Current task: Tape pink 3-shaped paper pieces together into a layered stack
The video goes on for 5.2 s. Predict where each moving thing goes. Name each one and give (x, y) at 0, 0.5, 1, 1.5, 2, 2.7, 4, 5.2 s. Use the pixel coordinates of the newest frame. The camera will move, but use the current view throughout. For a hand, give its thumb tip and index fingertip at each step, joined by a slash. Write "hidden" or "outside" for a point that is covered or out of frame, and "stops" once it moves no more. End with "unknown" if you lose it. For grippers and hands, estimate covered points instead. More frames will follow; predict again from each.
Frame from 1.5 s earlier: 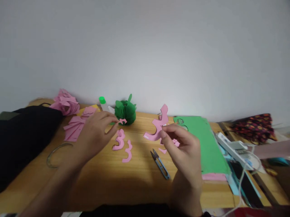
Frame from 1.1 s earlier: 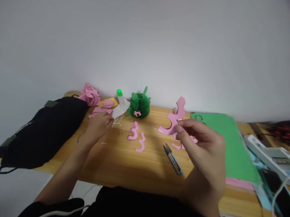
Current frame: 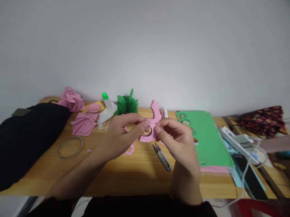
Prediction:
stack of pink 3-shaped paper pieces: (153, 123) (156, 116) (171, 116) (175, 119) (177, 119) (178, 120) (179, 120) (180, 121)
left hand: (147, 122)/(147, 134) (148, 113)/(150, 121) (149, 122)/(154, 124) (149, 125)/(154, 126) (150, 126)/(156, 125) (151, 126)/(154, 127) (151, 126)/(157, 128) (151, 126)/(155, 125)
right hand: (153, 128)/(152, 131) (149, 129)/(153, 136) (155, 127)/(152, 128) (157, 130)/(158, 137) (158, 131)/(161, 142) (158, 131)/(160, 139) stops

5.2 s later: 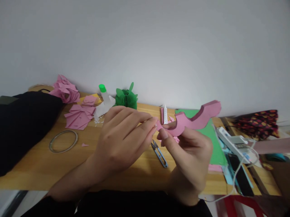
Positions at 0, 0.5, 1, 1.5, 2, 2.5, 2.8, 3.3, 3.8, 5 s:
stack of pink 3-shaped paper pieces: (186, 122) (186, 122) (186, 122) (185, 122) (185, 122) (181, 116) (169, 113) (114, 146) (108, 159) (113, 154)
single pink 3-shaped paper piece: hidden hidden hidden hidden hidden (128, 141) (128, 141) (128, 141) (128, 141) (128, 135)
left hand: (153, 125)/(158, 125) (154, 126)/(159, 126) (155, 128)/(157, 125) (153, 127)/(159, 125) (151, 126)/(159, 126) (108, 117)/(108, 119) (103, 115)/(104, 117) (107, 151)/(122, 146) (105, 166)/(116, 167) (115, 157)/(115, 155)
right hand: (160, 132)/(160, 140) (160, 131)/(159, 139) (160, 132)/(161, 144) (160, 132)/(163, 145) (160, 131)/(161, 143) (161, 128)/(161, 131) (154, 124)/(155, 132) (104, 168)/(114, 170) (96, 180)/(103, 183) (129, 144)/(133, 139)

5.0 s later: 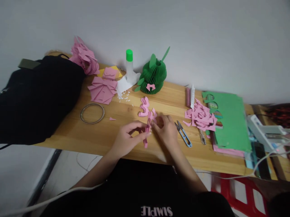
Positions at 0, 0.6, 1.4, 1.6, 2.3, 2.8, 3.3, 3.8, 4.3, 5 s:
stack of pink 3-shaped paper pieces: (147, 130) (148, 129) (168, 139) (173, 127) (175, 107) (182, 105) (193, 105) (196, 103) (195, 104) (194, 105)
single pink 3-shaped paper piece: (154, 114) (149, 151) (183, 137) (182, 128) (201, 109) (208, 105) (207, 102) (219, 102) (219, 103) (220, 106)
left hand: (150, 133)/(148, 131) (152, 138)/(148, 137) (176, 148)/(169, 142) (176, 137)/(172, 136) (178, 117)/(177, 116) (182, 128)/(185, 117) (188, 123)/(189, 115) (191, 125)/(197, 120) (190, 125)/(201, 124) (193, 128)/(199, 127)
right hand: (153, 123)/(156, 118) (154, 161)/(150, 153) (189, 141)/(182, 135) (186, 132)/(183, 125) (196, 117)/(196, 119) (204, 117)/(203, 117) (202, 114)/(201, 114) (207, 119)/(213, 117) (204, 121)/(209, 119) (203, 122)/(210, 120)

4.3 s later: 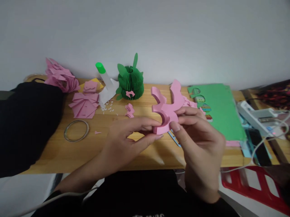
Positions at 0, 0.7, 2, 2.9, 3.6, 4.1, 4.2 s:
single pink 3-shaped paper piece: (171, 109) (173, 111) (172, 114) (173, 117) (171, 115) (165, 114) (162, 113)
left hand: (158, 132)/(164, 130) (160, 134)/(164, 133) (160, 135)/(166, 134) (162, 137)/(165, 136) (162, 135)/(167, 135) (158, 133)/(163, 132) (157, 132)/(162, 132)
right hand: (171, 125)/(172, 123) (170, 127)/(173, 124) (169, 130)/(172, 125) (166, 134)/(171, 128) (167, 133)/(171, 129) (166, 130)/(170, 129) (166, 129)/(169, 128)

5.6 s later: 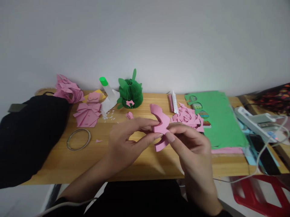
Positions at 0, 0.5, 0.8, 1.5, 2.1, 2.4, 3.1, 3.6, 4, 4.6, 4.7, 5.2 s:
stack of pink 3-shaped paper pieces: (161, 127) (162, 128) (162, 128) (163, 129) (165, 134) (163, 131) (162, 139) (161, 141) (161, 141) (159, 139) (159, 139) (157, 136)
left hand: (159, 134)/(161, 127) (161, 134)/(165, 128) (162, 134)/(164, 129) (158, 134)/(163, 128) (161, 139)/(167, 142) (159, 138)/(167, 135) (163, 136)/(163, 107) (162, 131)/(168, 120) (162, 132)/(167, 121) (154, 122)/(161, 121) (153, 121)/(160, 121) (149, 119)/(157, 118)
right hand: (166, 134)/(167, 135) (166, 132)/(167, 135) (166, 132)/(167, 135) (166, 135)/(167, 138) (168, 139)/(170, 143) (166, 136)/(168, 141) (166, 141)/(169, 149) (165, 143)/(167, 148) (165, 143)/(167, 148) (164, 142)/(166, 148) (164, 142)/(165, 147) (163, 141)/(166, 145)

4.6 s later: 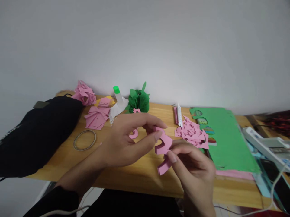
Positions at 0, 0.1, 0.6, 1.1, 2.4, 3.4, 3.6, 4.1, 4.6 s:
stack of pink 3-shaped paper pieces: (164, 149) (163, 148) (162, 145) (160, 143) (155, 153) (152, 167) (153, 167) (150, 174) (146, 173)
left hand: (160, 132)/(166, 132) (159, 131)/(166, 131) (156, 128)/(163, 128) (158, 128)/(162, 127) (155, 153)/(153, 157) (153, 170)/(151, 164) (153, 173)/(152, 166) (150, 170)/(149, 174) (149, 168)/(150, 168)
right hand: (167, 153)/(169, 158) (168, 152)/(168, 157) (166, 152)/(169, 155) (160, 136)/(157, 141) (156, 154)/(156, 156) (147, 181)/(153, 169) (146, 183)/(153, 170) (149, 187)/(155, 173) (155, 181)/(154, 171)

